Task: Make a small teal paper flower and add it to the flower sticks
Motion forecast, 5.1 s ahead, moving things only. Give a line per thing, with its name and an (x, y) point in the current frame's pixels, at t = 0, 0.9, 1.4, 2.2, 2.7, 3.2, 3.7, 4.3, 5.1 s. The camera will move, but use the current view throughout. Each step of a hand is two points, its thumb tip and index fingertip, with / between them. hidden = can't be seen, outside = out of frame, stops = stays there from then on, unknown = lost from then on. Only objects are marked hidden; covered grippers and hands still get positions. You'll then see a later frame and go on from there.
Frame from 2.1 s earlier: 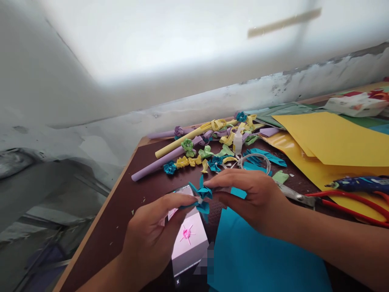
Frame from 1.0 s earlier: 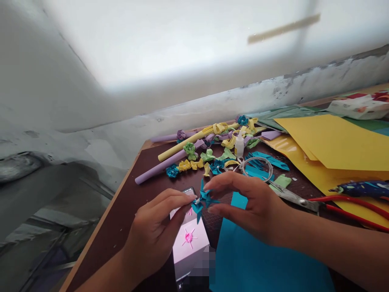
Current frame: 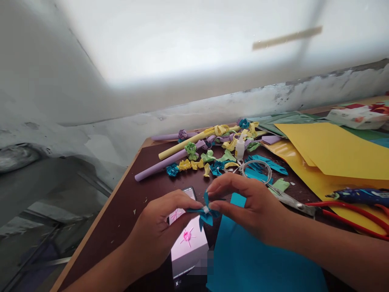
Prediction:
small teal paper flower: (205, 212) (204, 215) (205, 218) (209, 227) (206, 237) (207, 233) (207, 235) (206, 236) (202, 236)
left hand: (195, 211)/(204, 208) (197, 207)/(192, 205) (198, 214)/(198, 214) (202, 212)/(205, 223) (199, 212)/(201, 229) (197, 212)/(201, 227) (196, 214)/(200, 228) (203, 212)/(203, 229) (203, 214)/(201, 228)
right hand: (211, 206)/(209, 195) (204, 216)/(209, 207) (203, 215)/(209, 209) (212, 219)/(208, 216) (208, 225)/(206, 213) (208, 226)/(207, 216) (207, 228)/(207, 216) (210, 223)/(207, 223) (211, 219)/(210, 220)

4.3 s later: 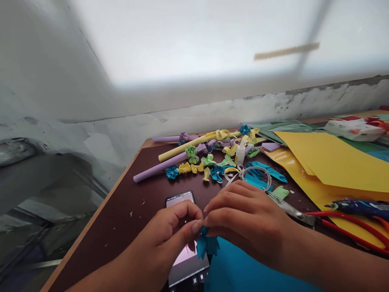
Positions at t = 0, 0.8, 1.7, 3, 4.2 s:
small teal paper flower: (205, 242) (201, 242) (218, 214) (211, 212) (215, 203)
left hand: (204, 217)/(202, 235) (203, 219)/(201, 234) (217, 190)/(216, 207) (212, 195)/(212, 204) (213, 204)/(215, 204)
right hand: (210, 229)/(207, 228) (211, 225)/(210, 226) (222, 211)/(226, 200) (217, 212)/(217, 205) (220, 198)/(220, 197)

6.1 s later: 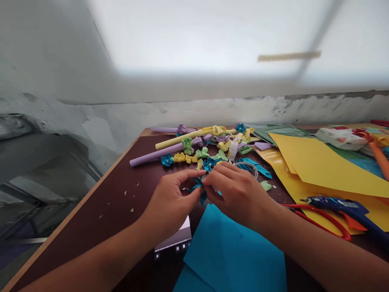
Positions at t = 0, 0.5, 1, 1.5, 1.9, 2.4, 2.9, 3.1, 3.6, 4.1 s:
small teal paper flower: (200, 188) (199, 187) (198, 177) (199, 176) (198, 175) (201, 179) (203, 179) (202, 179) (201, 181) (201, 183)
left hand: (207, 187)/(208, 174) (207, 184)/(202, 173) (205, 177)/(191, 164) (205, 179)/(195, 174) (201, 175)/(189, 174) (202, 179)/(190, 177) (204, 181)/(192, 179) (204, 181)/(192, 178) (210, 185)/(201, 169) (211, 185)/(203, 176)
right hand: (208, 183)/(208, 190) (205, 183)/(201, 186) (205, 178)/(205, 170) (203, 178)/(205, 168) (203, 178)/(204, 170) (204, 181)/(212, 172) (203, 185)/(213, 175) (204, 181)/(212, 175) (210, 182)/(214, 181) (206, 179)/(216, 184)

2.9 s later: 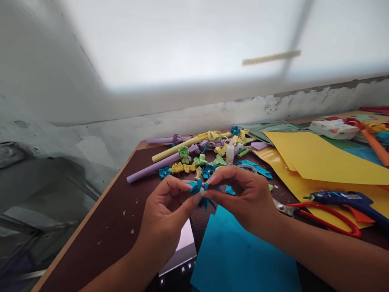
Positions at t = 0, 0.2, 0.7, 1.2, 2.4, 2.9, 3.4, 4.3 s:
small teal paper flower: (201, 191) (201, 191) (200, 193) (200, 194) (196, 192) (195, 195) (195, 197) (198, 197)
left hand: (203, 193)/(190, 192) (203, 193)/(190, 191) (210, 197)/(199, 180) (211, 196)/(201, 188) (207, 192)/(197, 184) (206, 194)/(201, 188) (202, 196)/(202, 191) (202, 196)/(207, 184)
right hand: (202, 198)/(211, 186) (203, 194)/(210, 186) (209, 192)/(213, 191) (206, 190)/(216, 193) (207, 191)/(213, 199) (208, 191)/(204, 190) (203, 192)/(204, 190) (212, 195)/(211, 200)

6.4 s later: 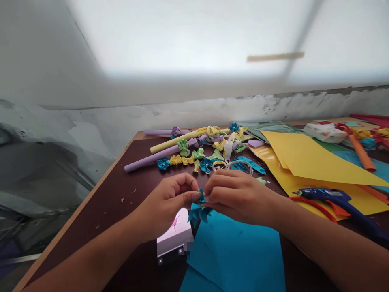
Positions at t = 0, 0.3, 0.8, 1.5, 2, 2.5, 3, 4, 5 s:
small teal paper flower: (200, 207) (198, 207) (196, 206) (196, 180) (201, 184) (192, 191) (194, 193) (199, 204) (197, 197)
left hand: (206, 193)/(198, 195) (208, 190)/(198, 191) (203, 190)/(194, 191) (207, 183)/(199, 173) (207, 191)/(205, 177) (192, 194)/(200, 187) (193, 197)/(201, 189) (196, 204)/(209, 198) (202, 202)/(209, 193)
right hand: (205, 202)/(211, 204) (208, 206)/(214, 210) (209, 208)/(203, 207) (205, 188)/(207, 182) (206, 184)/(206, 177) (205, 193)/(209, 194) (204, 199)/(209, 198) (207, 209)/(209, 203) (208, 196)/(209, 202)

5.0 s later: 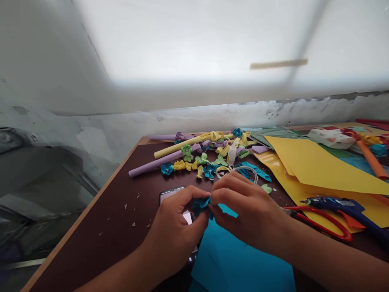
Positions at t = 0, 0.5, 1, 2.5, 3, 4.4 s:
small teal paper flower: (202, 205) (208, 207) (210, 219) (198, 204) (197, 193) (201, 194)
left hand: (208, 210)/(214, 201) (216, 211)/(216, 206) (219, 217)/(210, 208) (215, 209)/(209, 198) (211, 196)/(202, 183) (214, 201)/(211, 188)
right hand: (213, 205)/(214, 211) (218, 215)/(223, 219) (214, 219)/(217, 211) (210, 205)/(210, 212) (209, 196)/(203, 197) (209, 200)/(205, 206)

